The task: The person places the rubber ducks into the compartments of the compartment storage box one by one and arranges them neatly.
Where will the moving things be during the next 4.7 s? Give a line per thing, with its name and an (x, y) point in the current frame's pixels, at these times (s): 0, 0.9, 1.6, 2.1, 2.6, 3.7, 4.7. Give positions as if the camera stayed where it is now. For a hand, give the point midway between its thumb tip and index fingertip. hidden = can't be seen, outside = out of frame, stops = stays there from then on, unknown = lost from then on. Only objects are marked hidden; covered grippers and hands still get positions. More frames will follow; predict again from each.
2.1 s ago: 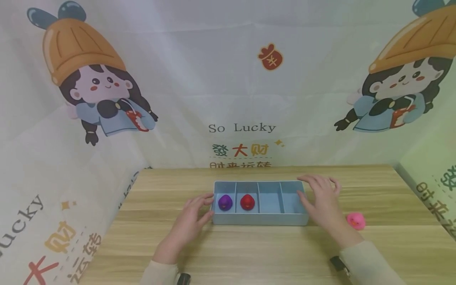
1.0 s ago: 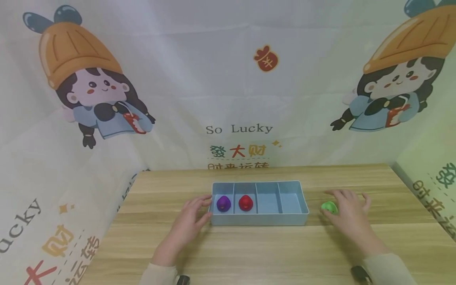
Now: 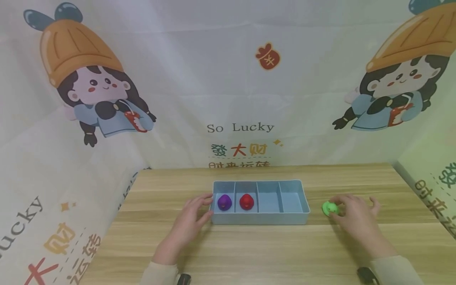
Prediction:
green rubber duck: (330, 208) (328, 206) (323, 196) (319, 191) (313, 190) (288, 191) (273, 196)
right hand: (317, 203) (315, 200) (311, 193) (307, 189) (303, 187) (279, 188) (264, 194)

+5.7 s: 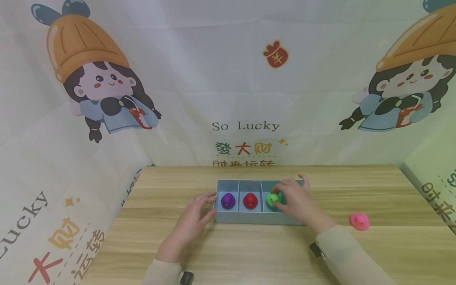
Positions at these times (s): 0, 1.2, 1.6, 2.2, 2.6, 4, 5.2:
right hand: (264, 196) (263, 197) (263, 197) (272, 191) (285, 191) (318, 198) (342, 213)

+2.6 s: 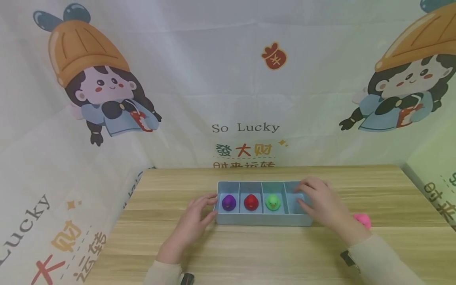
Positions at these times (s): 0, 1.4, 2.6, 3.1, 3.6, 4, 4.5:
pink rubber duck: (362, 221) hidden (361, 222) (361, 221) (360, 220) (355, 216) (345, 210)
right hand: (285, 193) (318, 199) (343, 214) (344, 214) (342, 213) (337, 210) (330, 206)

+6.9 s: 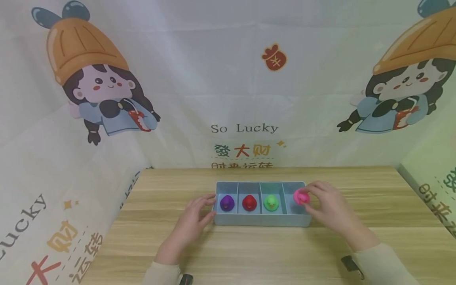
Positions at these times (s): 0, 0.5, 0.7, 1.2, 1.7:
pink rubber duck: (301, 197) (297, 199) (296, 201) stops
right hand: (292, 194) (287, 197) (286, 198) stops

